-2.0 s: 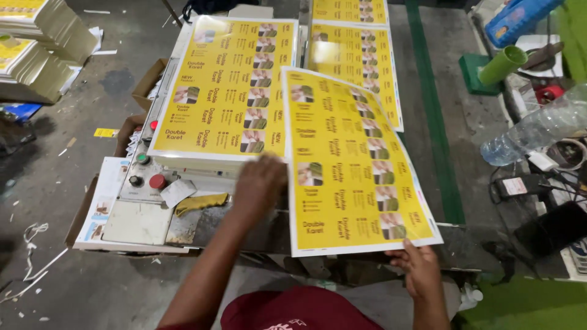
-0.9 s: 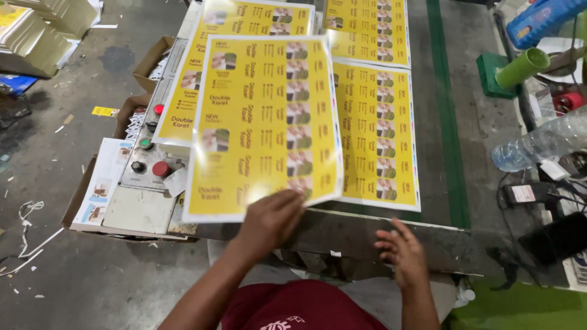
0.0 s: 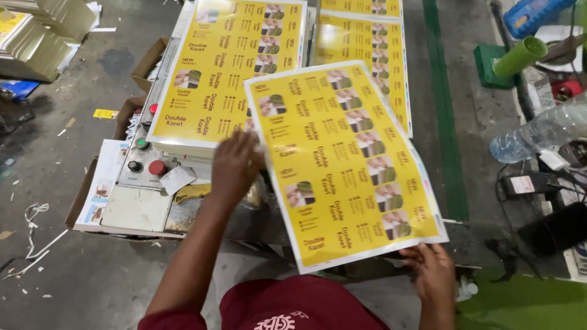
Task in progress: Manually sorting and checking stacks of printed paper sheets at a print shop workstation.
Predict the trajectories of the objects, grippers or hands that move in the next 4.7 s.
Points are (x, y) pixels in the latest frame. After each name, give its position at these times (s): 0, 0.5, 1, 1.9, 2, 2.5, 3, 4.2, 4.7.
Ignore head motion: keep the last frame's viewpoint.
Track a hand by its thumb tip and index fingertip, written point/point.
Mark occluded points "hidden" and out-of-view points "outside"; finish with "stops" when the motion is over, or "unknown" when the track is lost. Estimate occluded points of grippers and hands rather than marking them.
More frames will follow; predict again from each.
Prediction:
yellow printed sheet: (341, 160) (384, 170) (361, 145) (367, 47) (367, 47) (367, 47) (367, 47) (367, 47) hidden
yellow printed sheet: (229, 66) (235, 85) (241, 103) (332, 146) (349, 151) (382, 181) (364, 162) (377, 35) (377, 35)
yellow printed sheet: hidden hidden (238, 71) (238, 71) (238, 71) (238, 71) (247, 95) (356, 166) (385, 188)
yellow printed sheet: hidden hidden hidden hidden hidden hidden hidden (235, 69) (239, 84)
left hand: (258, 152)/(254, 135) (232, 156)/(232, 150) (246, 176)/(243, 169) (340, 219)/(333, 203) (304, 188)/(310, 176) (255, 172)/(255, 148) (268, 166)/(265, 164) (272, 161)/(269, 140) (252, 153)/(253, 147)
right hand: (423, 246)/(420, 236) (447, 275)/(444, 267) (415, 229)/(412, 223) (393, 236)/(387, 226) (407, 243)/(403, 232) (432, 273)/(427, 266) (403, 252)/(399, 246) (426, 241)/(421, 237) (439, 269)/(433, 264)

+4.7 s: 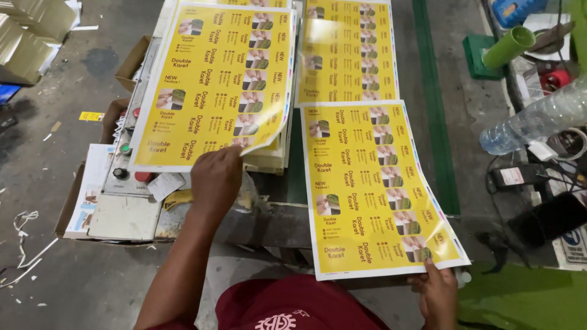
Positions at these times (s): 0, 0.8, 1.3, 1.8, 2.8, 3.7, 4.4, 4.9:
yellow printed sheet: (374, 185) (347, 137) (348, 41) (348, 41) (348, 41) (348, 41) hidden hidden
yellow printed sheet: (220, 84) (226, 109) (291, 145) (362, 157) (348, 153) (346, 36) stops
yellow printed sheet: hidden (210, 68) (210, 68) (210, 68) (223, 98) (291, 143) (370, 165) (360, 173)
yellow printed sheet: hidden hidden hidden hidden (208, 68) (208, 68) (208, 68) (220, 87)
left hand: (237, 156)/(238, 149) (248, 175)/(251, 166) (343, 235)/(341, 211) (261, 158)/(255, 142) (243, 168)/(245, 159) (346, 235)/(340, 216) (267, 162)/(242, 130) (242, 164)/(241, 151)
right hand: (430, 261)/(424, 256) (390, 209)/(388, 205) (354, 239)/(345, 231) (416, 244)/(413, 238) (392, 236)/(390, 233) (354, 227)/(347, 217) (423, 249)/(420, 242) (409, 256)/(405, 251)

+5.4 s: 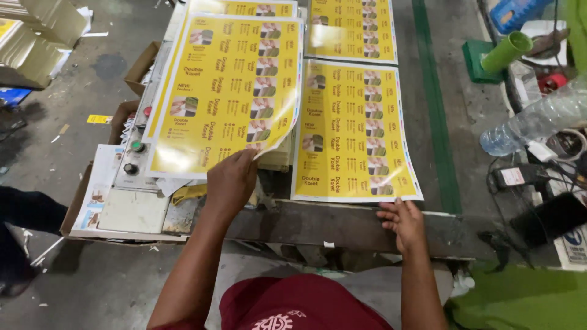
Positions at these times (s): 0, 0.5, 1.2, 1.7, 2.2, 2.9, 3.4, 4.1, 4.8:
yellow printed sheet: (353, 128) (376, 38) (376, 38) (376, 38) (376, 38) (376, 38) (376, 38) hidden hidden
yellow printed sheet: (229, 93) (285, 149) (359, 179) (364, 172) (355, 136) (360, 43) stops
yellow printed sheet: (240, 8) (240, 8) (240, 8) (238, 92) (238, 100) (314, 145) (371, 172) (360, 153) (380, 61)
yellow printed sheet: hidden hidden hidden hidden (264, 17) (264, 17) (264, 17) (238, 73) (334, 126)
left hand: (256, 161)/(255, 153) (342, 238)/(333, 224) (254, 167)/(244, 142) (244, 168)/(241, 164) (243, 174)/(245, 169) (346, 238)/(348, 220) (268, 159)/(261, 141) (241, 153)/(237, 155) (316, 225)/(319, 213)
right hand: (399, 201)/(399, 196) (349, 238)/(342, 228) (425, 270)/(423, 264) (416, 260)/(414, 253) (402, 198)/(405, 192) (344, 229)/(333, 221) (408, 247)/(401, 241) (389, 235)/(387, 228) (342, 241)/(338, 223)

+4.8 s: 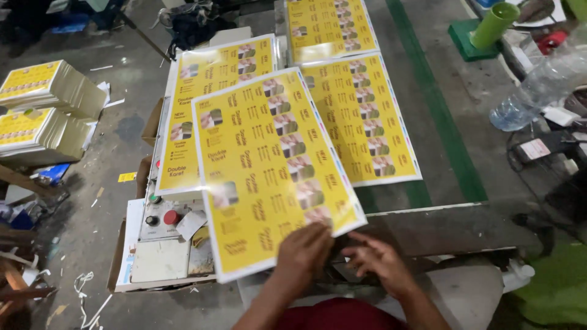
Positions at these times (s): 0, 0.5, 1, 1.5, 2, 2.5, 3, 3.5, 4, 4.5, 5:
yellow printed sheet: (273, 170) (342, 193) (385, 200) (353, 186) (286, 107) stops
yellow printed sheet: (220, 73) (220, 73) (220, 73) (217, 153) (258, 209) (322, 201) (380, 196) (357, 205) (313, 99) stops
yellow printed sheet: hidden hidden hidden (207, 93) (207, 93) (207, 93) (207, 93) (208, 135) (197, 167) (292, 195) (357, 185)
left hand: (328, 245)/(328, 233) (295, 208)/(300, 210) (246, 184)/(239, 169) (245, 192)/(240, 188) (314, 247)/(312, 238) (318, 232)/(311, 215) (271, 190)/(247, 162) (242, 177)/(240, 175) (246, 198)/(244, 192) (354, 258)/(351, 244) (278, 186)/(275, 176)
right hand: (364, 254)/(358, 236) (413, 250)/(405, 249) (456, 262)/(448, 261) (414, 220)/(412, 218) (372, 250)/(367, 233) (400, 241)/(395, 235) (454, 255)/(449, 251) (430, 247)/(424, 247) (419, 220)/(419, 207) (368, 238)/(356, 235) (434, 249)/(428, 244)

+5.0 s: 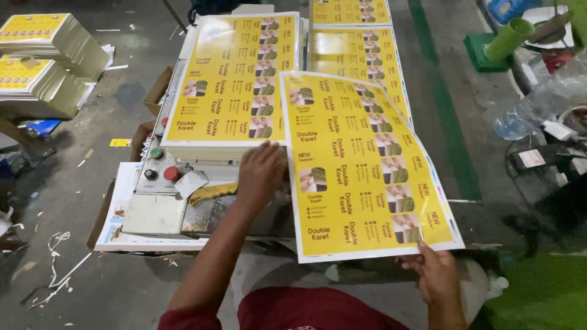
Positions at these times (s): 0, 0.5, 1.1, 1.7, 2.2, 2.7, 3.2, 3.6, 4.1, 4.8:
yellow printed sheet: (365, 167) (389, 182) (364, 138) (357, 53) (357, 53) (357, 53) (357, 53) (357, 53) (357, 53) hidden
yellow printed sheet: (234, 77) (234, 77) (241, 100) (313, 146) (352, 162) (397, 173) (366, 155) (357, 43) stops
yellow printed sheet: hidden hidden (239, 77) (239, 77) (239, 77) (239, 77) (245, 106) (247, 121) (320, 154) (396, 169)
left hand: (283, 162)/(282, 151) (264, 156)/(258, 142) (262, 158)/(259, 157) (350, 241)/(351, 222) (274, 173)/(274, 164) (258, 159)/(253, 142) (257, 161)/(255, 160) (263, 183)/(266, 175) (356, 240)/(358, 224) (268, 163)/(247, 134)
right hand: (423, 245)/(417, 240) (446, 261)/(442, 260) (411, 200)/(409, 199) (360, 239)/(350, 234) (419, 239)/(413, 232) (462, 263)/(458, 259) (417, 223)/(415, 219) (411, 205)/(410, 196) (371, 232)/(361, 231) (459, 255)/(456, 248)

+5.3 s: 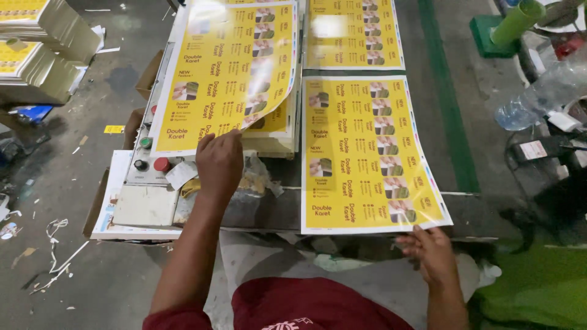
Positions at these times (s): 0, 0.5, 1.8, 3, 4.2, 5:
yellow printed sheet: (367, 151) outside outside outside outside hidden
yellow printed sheet: (229, 73) (235, 102) (380, 167) (342, 13) stops
yellow printed sheet: hidden (229, 8) (229, 8) (241, 111) (378, 153) (360, 104)
yellow printed sheet: hidden hidden hidden (225, 10) (225, 10) (233, 100)
left hand: (237, 138)/(237, 132) (259, 176)/(259, 163) (258, 149)/(247, 129) (266, 180)/(268, 174) (256, 149)/(246, 128) (255, 165)/(255, 158)
right hand: (418, 229)/(413, 224) (408, 206)/(408, 195) (455, 240)/(452, 233) (387, 187)/(388, 176) (439, 238)/(435, 231) (405, 167)/(407, 162)

